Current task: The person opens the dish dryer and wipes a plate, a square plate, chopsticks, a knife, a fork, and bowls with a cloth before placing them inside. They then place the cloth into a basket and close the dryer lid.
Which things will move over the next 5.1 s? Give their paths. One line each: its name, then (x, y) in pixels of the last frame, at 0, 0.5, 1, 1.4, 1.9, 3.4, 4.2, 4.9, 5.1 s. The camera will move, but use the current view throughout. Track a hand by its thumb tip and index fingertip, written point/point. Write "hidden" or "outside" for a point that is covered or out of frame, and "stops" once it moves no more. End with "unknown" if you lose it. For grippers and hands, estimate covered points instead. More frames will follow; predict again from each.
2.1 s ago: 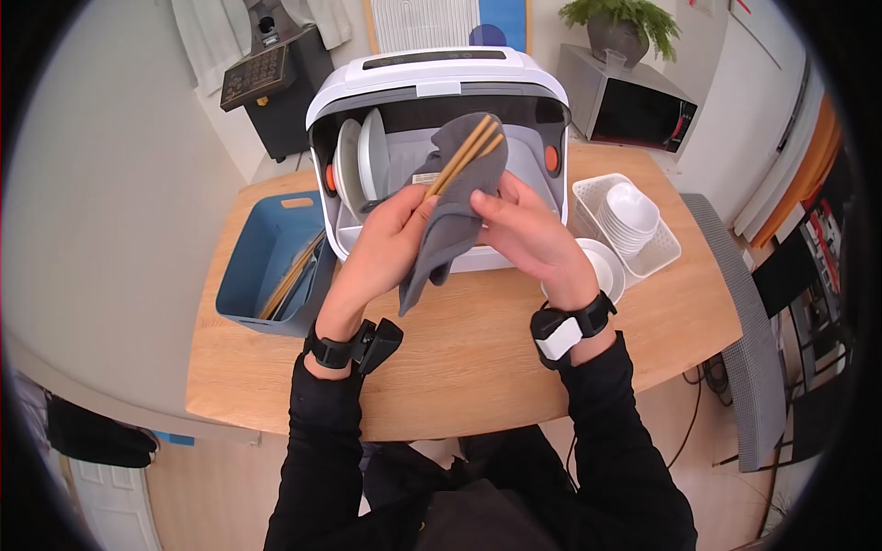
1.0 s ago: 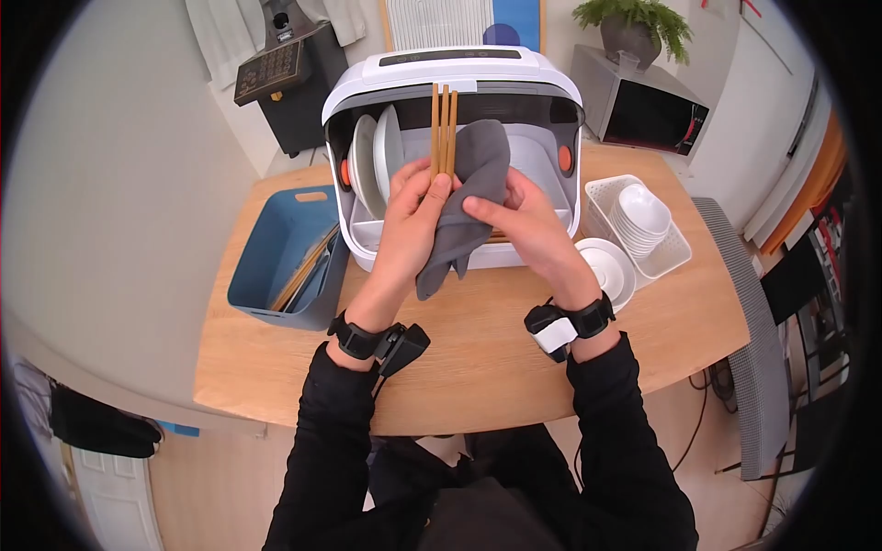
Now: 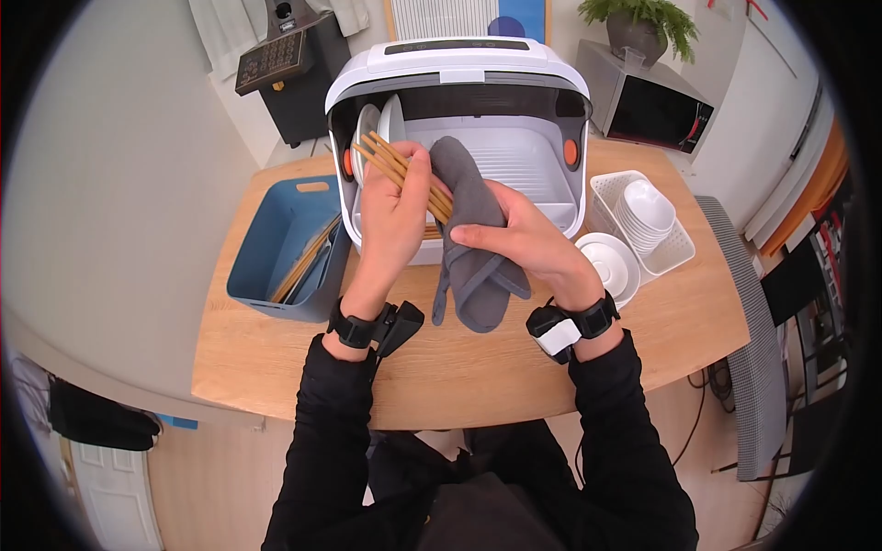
gray cloth: (475, 241) (517, 230) (491, 185) (495, 191) (485, 210) (507, 196) (604, 160) (595, 166) (591, 166)
bundle of wooden chopsticks: (420, 186) (381, 181) (385, 164) (387, 173) (378, 175) (492, 169) (422, 172) (458, 224) (455, 221)
left hand: (421, 156)/(437, 184) (296, 138)/(334, 156) (314, 140)/(347, 149) (321, 149)/(364, 162) (325, 146)/(367, 164) (480, 222)/(472, 224) (440, 180)/(454, 199) (464, 206)/(473, 213) (462, 207)/(468, 216)
right hand: (455, 232)/(449, 207) (501, 229)/(489, 191) (492, 194)/(498, 137) (497, 197)/(498, 145) (486, 206)/(483, 173) (502, 167)/(498, 146) (624, 130)/(628, 118) (622, 130)/(618, 118) (620, 130)/(616, 118)

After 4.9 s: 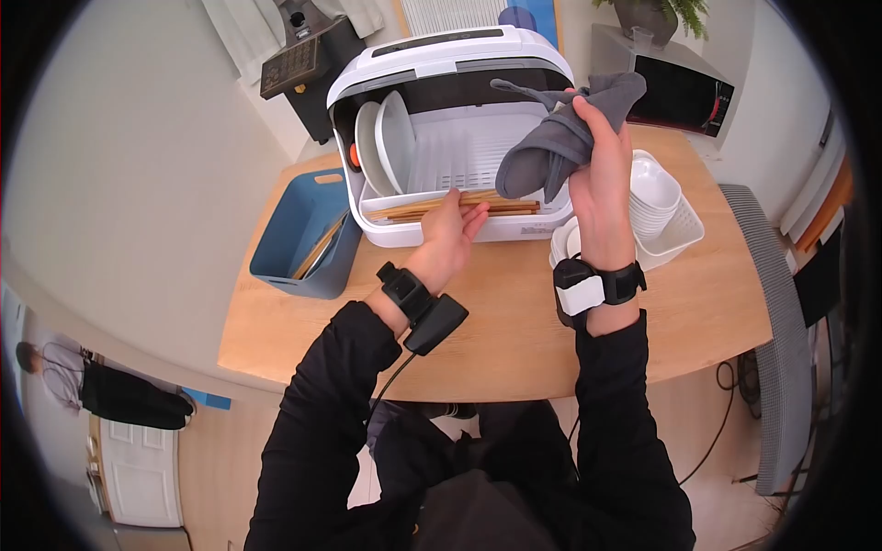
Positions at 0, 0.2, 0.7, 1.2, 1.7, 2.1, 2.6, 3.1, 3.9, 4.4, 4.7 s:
left hand: (455, 189)/(466, 195) (456, 190)/(464, 199) (461, 192)/(469, 191) (459, 190)/(472, 191) (420, 191)/(417, 190) (377, 213)/(375, 211) (378, 215)/(380, 217) (385, 203)/(383, 202) (359, 197)/(361, 203) (315, 237)/(317, 231) (313, 250)/(310, 243)
right hand: (582, 98)/(585, 88) (580, 99)/(583, 89) (586, 101)/(586, 94) (575, 106)/(575, 98) (580, 103)/(577, 96) (578, 105)/(574, 98) (573, 105)/(570, 98) (572, 106)/(570, 97) (571, 106)/(570, 97) (582, 107)/(583, 97) (582, 106)/(575, 103)

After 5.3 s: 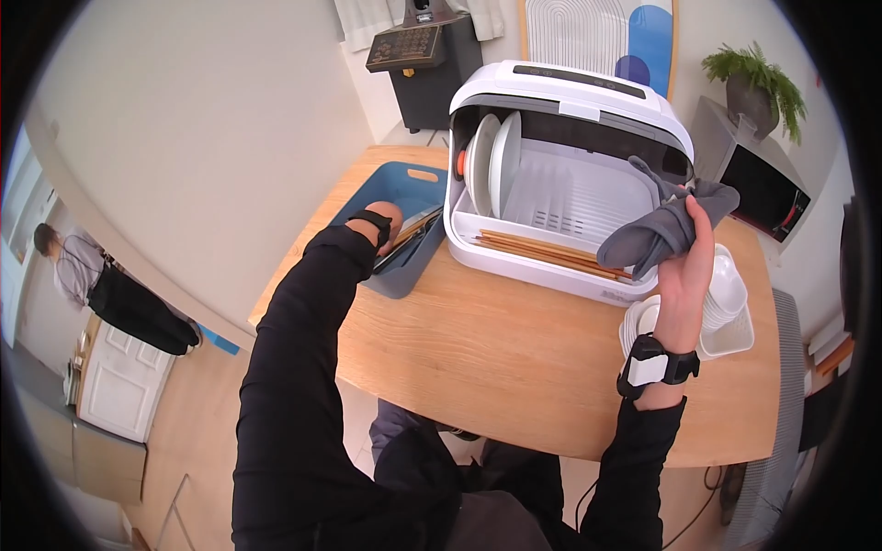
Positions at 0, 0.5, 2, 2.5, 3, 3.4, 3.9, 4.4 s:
gray cloth: (661, 227) (659, 227) (647, 216) (651, 221) (672, 187) (569, 226) (566, 273) (574, 267)
bundle of wooden chopsticks: (408, 234) (405, 233) (428, 202) (513, 199) (516, 209) (517, 223) (531, 239) (537, 239)
left hand: (379, 253)/(375, 245) (376, 253)/(375, 249) (388, 203)/(408, 197) (490, 210)/(498, 200) (491, 220)/(501, 209) (507, 230)/(511, 232) (515, 237)/(533, 236) (518, 241)/(544, 235)
right hand: (691, 198)/(685, 188) (687, 198)/(682, 187) (654, 192)/(668, 167) (668, 191)/(677, 174) (659, 205)/(691, 158) (572, 255)/(573, 204) (563, 277)/(571, 235) (578, 277)/(576, 244)

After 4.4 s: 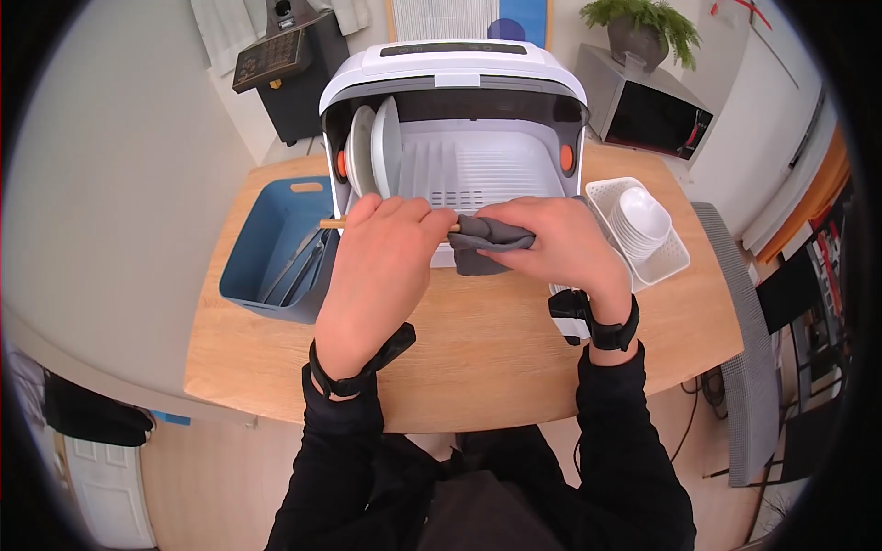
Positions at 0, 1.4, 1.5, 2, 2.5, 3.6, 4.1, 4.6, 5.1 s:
gray cloth: (485, 242) (512, 171) (514, 168) (535, 175) (534, 175) (536, 165) (519, 196) (544, 175) (516, 196)
bundle of wooden chopsticks: (438, 226) (419, 199) (417, 198) (425, 179) (428, 204) (454, 135) (504, 154) (508, 149) (509, 158)
left hand: (418, 233)/(444, 219) (386, 219)/(392, 205) (387, 216)/(392, 203) (397, 199)/(408, 177) (400, 219)/(414, 221) (430, 182)/(447, 180) (483, 212)/(467, 239) (494, 202)/(493, 221) (485, 218)/(469, 237)
right hand: (493, 251)/(482, 219) (529, 186)/(518, 133) (526, 188)/(518, 134) (551, 136)/(535, 121) (547, 160)/(545, 138) (578, 134)/(553, 120) (498, 177)/(496, 162) (577, 133)/(547, 125) (503, 178)/(492, 154)

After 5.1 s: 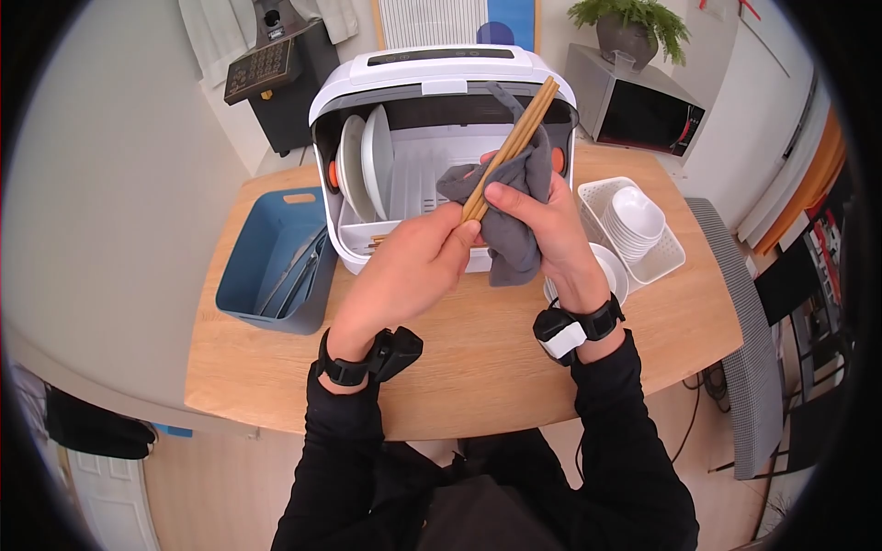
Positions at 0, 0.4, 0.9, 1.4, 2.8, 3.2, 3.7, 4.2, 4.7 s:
gray cloth: (507, 204) (471, 217) (464, 215) (445, 236) (466, 264) (491, 189) (564, 163) (473, 204) (502, 208)
bundle of wooden chopsticks: (499, 165) (445, 221) (440, 221) (348, 191) (375, 148) (357, 164) (468, 176) (420, 216) (434, 209)
left hand: (477, 227)/(461, 246) (420, 161)/(414, 154) (433, 174)/(438, 171) (288, 146)/(304, 140) (406, 165)/(422, 161) (393, 167)/(410, 160) (438, 194)/(442, 191) (416, 224)/(428, 207) (418, 215)/(423, 205)
right hand: (493, 186)/(481, 161) (446, 234)/(449, 223) (444, 244)/(455, 229) (440, 267)/(448, 251) (480, 188)/(441, 195) (470, 197)/(472, 168) (626, 148)/(587, 113) (470, 222)/(475, 174) (523, 218)/(505, 197)

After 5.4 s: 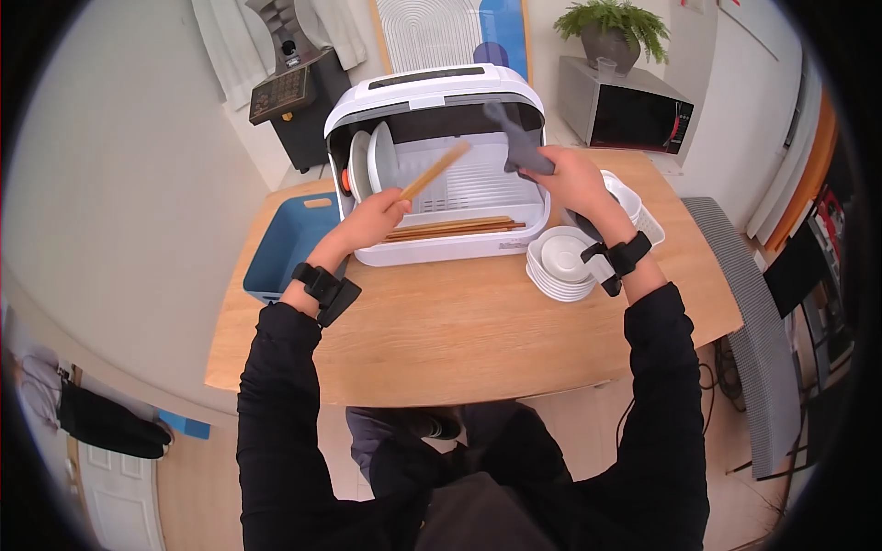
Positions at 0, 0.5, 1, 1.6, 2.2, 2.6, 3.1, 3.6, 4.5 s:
gray cloth: (529, 157) (423, 187) (445, 191) (459, 220) (462, 214) (462, 205) (449, 204) (422, 211) (432, 209)
bundle of wooden chopsticks: (416, 186) (382, 177) (384, 190) (395, 230) (394, 224) (394, 224) (394, 224) (394, 224) hidden
metal table knife: (305, 258) (305, 258) (305, 258) (305, 258) (305, 258) (315, 242) (313, 236) (295, 219) (347, 219)
left hand: (408, 201)/(404, 212) (412, 174)/(426, 167) (409, 196)/(416, 194) (288, 247)/(287, 245) (304, 263)/(303, 261) (306, 263)/(303, 264) (302, 259)/(300, 260) (285, 226)/(289, 220) (388, 228)/(398, 222)
right hand: (524, 176)/(523, 165) (425, 217)/(440, 197) (463, 207)/(461, 192) (482, 225)/(472, 214) (476, 235)/(473, 208) (475, 228)/(472, 201) (466, 223)/(463, 199) (431, 231)/(434, 200) (424, 204)/(427, 190)

